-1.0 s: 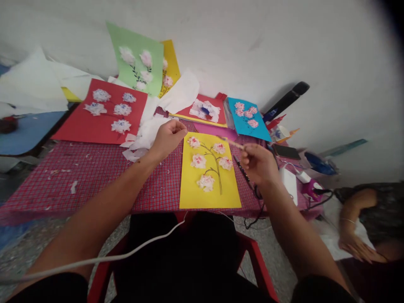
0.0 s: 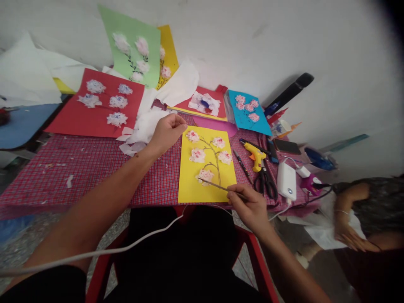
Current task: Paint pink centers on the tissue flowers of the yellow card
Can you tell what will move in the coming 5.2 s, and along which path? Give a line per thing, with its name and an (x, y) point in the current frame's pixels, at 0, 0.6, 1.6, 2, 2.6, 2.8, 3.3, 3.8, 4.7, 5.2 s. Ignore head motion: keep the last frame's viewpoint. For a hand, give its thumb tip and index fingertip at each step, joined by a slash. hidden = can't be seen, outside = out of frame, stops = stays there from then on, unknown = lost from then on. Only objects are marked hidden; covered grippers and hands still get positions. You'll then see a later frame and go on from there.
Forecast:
thin paintbrush: (222, 188) (225, 190) (225, 181) (228, 189) (229, 182) (225, 178) (235, 178) (228, 187) (230, 184) (231, 183)
right hand: (230, 193)/(228, 192) (234, 196)/(230, 195) (236, 187)/(231, 186) (238, 195)/(234, 194) (237, 188)/(233, 187) (233, 182)/(228, 183) (245, 185)/(241, 184) (238, 192)/(234, 192) (238, 189)/(233, 189) (240, 190)/(235, 190)

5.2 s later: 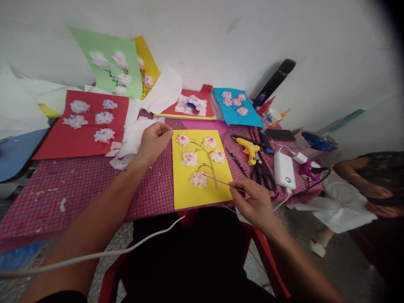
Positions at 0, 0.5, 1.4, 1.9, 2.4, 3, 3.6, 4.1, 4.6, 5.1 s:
thin paintbrush: (223, 183) (226, 184) (225, 183) (223, 183) (223, 186) (222, 186) (229, 174) (230, 171) (224, 181) (219, 185)
right hand: (233, 188)/(228, 189) (235, 191)/(230, 190) (233, 189)/(229, 188) (232, 188)/(228, 188) (233, 191)/(228, 191) (232, 190)/(227, 191) (240, 181)/(237, 179) (239, 178)/(236, 176) (233, 186)/(229, 185) (229, 189)/(224, 190)

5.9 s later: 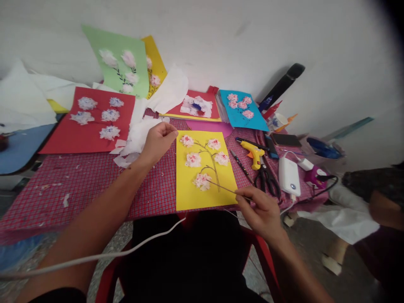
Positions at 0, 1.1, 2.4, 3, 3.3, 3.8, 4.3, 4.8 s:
thin paintbrush: (230, 191) (227, 179) (218, 169) (230, 191) (226, 193) (227, 192) (234, 187) (232, 179)
right hand: (239, 197)/(235, 196) (236, 185)/(232, 184) (225, 176)/(221, 175) (242, 196)/(237, 195) (237, 198)/(233, 198) (238, 198)/(234, 198) (243, 195)/(238, 193) (243, 186)/(237, 186)

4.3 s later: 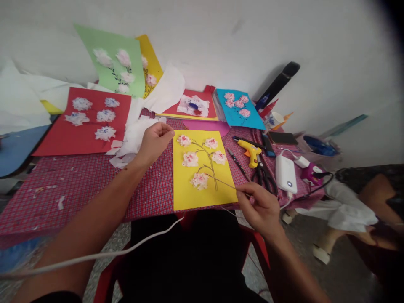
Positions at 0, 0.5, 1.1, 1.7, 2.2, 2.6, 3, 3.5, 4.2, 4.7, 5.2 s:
thin paintbrush: (230, 186) (228, 178) (221, 115) (208, 109) (218, 99) (219, 100) (220, 102) (224, 132) (229, 184) (221, 185) (220, 185)
right hand: (240, 193)/(235, 192) (239, 185)/(234, 184) (228, 117)/(223, 117) (213, 111)/(209, 112) (220, 107)/(219, 107) unknown

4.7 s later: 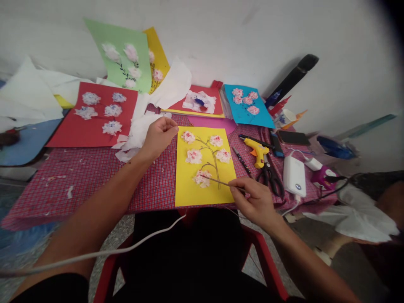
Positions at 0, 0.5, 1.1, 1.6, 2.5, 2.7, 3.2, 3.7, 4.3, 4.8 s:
thin paintbrush: (224, 183) (222, 183) (227, 186) (229, 187) (213, 165) (211, 164) (210, 163) (210, 163) (240, 137) (235, 136)
right hand: (234, 188)/(230, 188) (233, 188)/(227, 187) (238, 191)/(232, 191) (239, 192)/(234, 192) (219, 170)/(213, 169) (217, 169)/(212, 168) (215, 168)/(209, 168) (215, 167)/(210, 168) (248, 146)/(246, 144) (236, 144)/(237, 141)

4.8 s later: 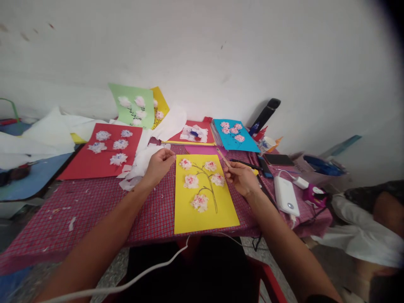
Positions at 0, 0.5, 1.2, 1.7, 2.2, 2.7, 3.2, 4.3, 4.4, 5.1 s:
thin paintbrush: (225, 162) (219, 141) (213, 137) (202, 137) (209, 141) (208, 146) (212, 150) (208, 147) stops
left hand: (176, 157)/(174, 157) (177, 158)/(175, 157) (177, 158)/(175, 158) (177, 158)/(175, 158) (177, 158)/(176, 158) (178, 158)/(176, 158) (177, 158)/(175, 158) (176, 167)/(179, 167) stops
right hand: (227, 168)/(227, 165) (221, 146)/(219, 150) (214, 145)/(212, 149) (208, 140)/(207, 144) (214, 145)/(215, 147) (213, 147)/(215, 149) (223, 153)/(219, 150) (224, 164)/(220, 164) (223, 164)/(220, 163) (220, 163)/(217, 166)

